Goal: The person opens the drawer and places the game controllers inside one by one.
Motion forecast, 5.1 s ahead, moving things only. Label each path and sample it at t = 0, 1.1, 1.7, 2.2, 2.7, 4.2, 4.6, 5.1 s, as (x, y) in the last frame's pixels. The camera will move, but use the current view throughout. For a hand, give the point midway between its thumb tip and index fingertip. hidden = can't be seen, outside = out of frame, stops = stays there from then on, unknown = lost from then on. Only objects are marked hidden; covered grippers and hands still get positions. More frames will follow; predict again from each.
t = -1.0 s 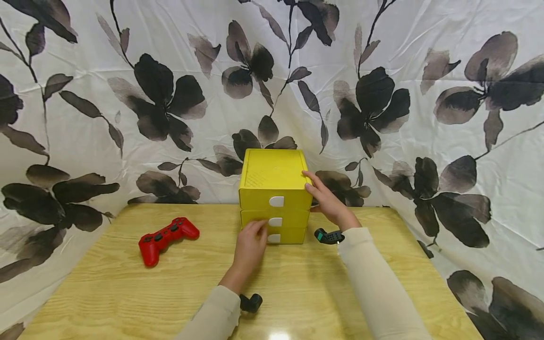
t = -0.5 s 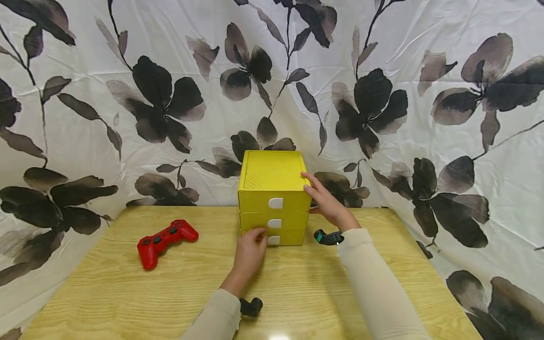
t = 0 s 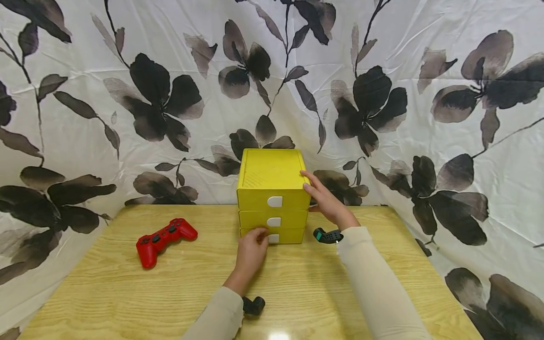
yellow drawer with white tab: (273, 236) (273, 236) (272, 238) (272, 242) (272, 247) (272, 260) stops
left hand: (261, 233) (264, 234) (263, 237) (263, 241) (263, 248) (264, 268) stops

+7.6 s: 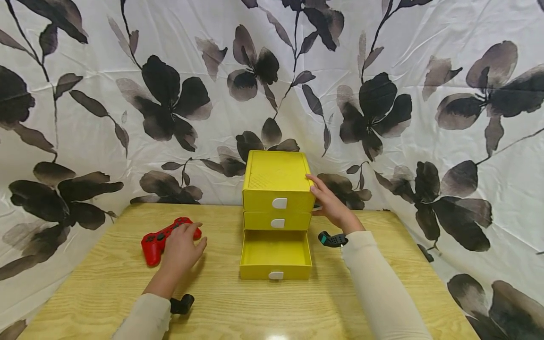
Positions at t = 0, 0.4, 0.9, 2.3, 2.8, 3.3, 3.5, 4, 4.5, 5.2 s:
red game controller: (167, 236) (167, 236) (175, 234) (178, 231) (178, 231) (177, 231) (177, 232) (179, 231) (185, 229) (195, 230)
left hand: (197, 230) (186, 225) (178, 222) (172, 233) (172, 235) (168, 233) (169, 233) (172, 232) (181, 230) (192, 231)

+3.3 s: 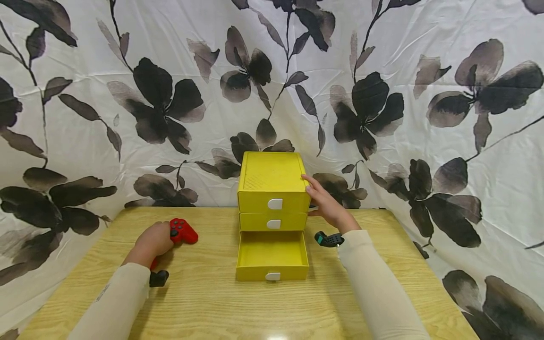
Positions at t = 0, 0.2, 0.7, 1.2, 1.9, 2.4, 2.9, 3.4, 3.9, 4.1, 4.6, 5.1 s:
red game controller: (173, 234) (172, 235) (174, 234) (180, 232) (190, 233) (197, 234) (206, 235) (220, 234) (237, 233) (244, 233) (256, 234) (264, 235)
left hand: (163, 237) (164, 237) (167, 235) (176, 233) (187, 233) (193, 235) (203, 234) (216, 235) (234, 232) (241, 232) (253, 231) (262, 229)

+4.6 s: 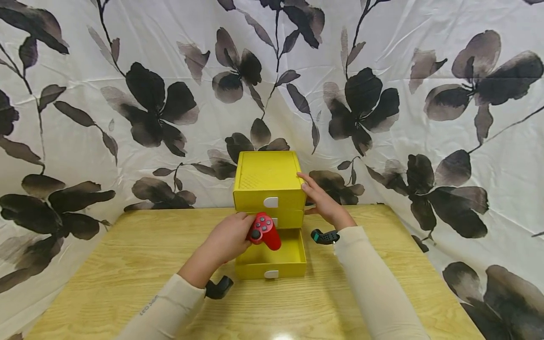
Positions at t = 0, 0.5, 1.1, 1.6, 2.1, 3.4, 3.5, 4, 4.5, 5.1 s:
red game controller: (250, 233) (258, 234) (266, 238) (272, 243) (273, 246) (272, 251) (273, 251) (273, 252) (272, 252) (268, 252)
left hand: (248, 231) (256, 229) (262, 234) (267, 236) (270, 240) (266, 250) stops

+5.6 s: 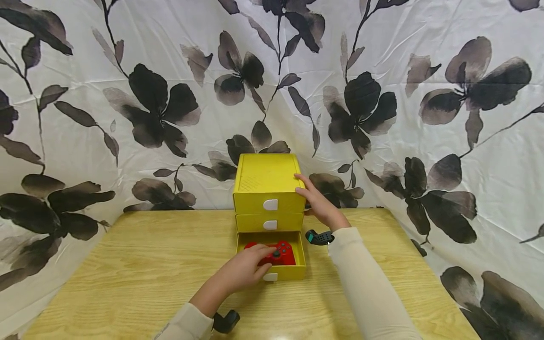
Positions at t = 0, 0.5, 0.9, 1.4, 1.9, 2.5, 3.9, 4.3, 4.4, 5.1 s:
yellow drawer with white tab: (271, 267) (271, 267) (271, 267) (271, 267) (271, 267) (270, 267) (269, 259) (269, 254) (269, 252) (269, 244)
left hand: (266, 256) (263, 261) (261, 267) (260, 274) (262, 277) (262, 275) (261, 263) (261, 258) (261, 256) (261, 245)

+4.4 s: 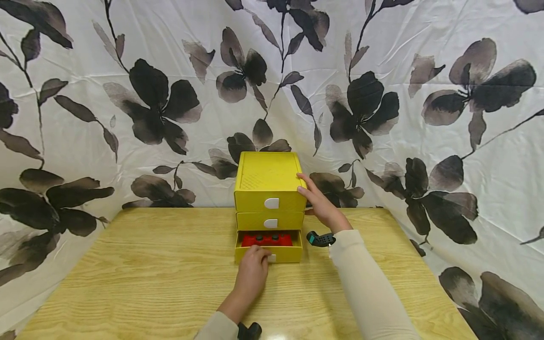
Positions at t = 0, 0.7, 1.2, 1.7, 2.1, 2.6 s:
yellow drawer with white tab: (269, 251) (269, 243) (269, 240) stops
left hand: (261, 254) (262, 244) (261, 238) stops

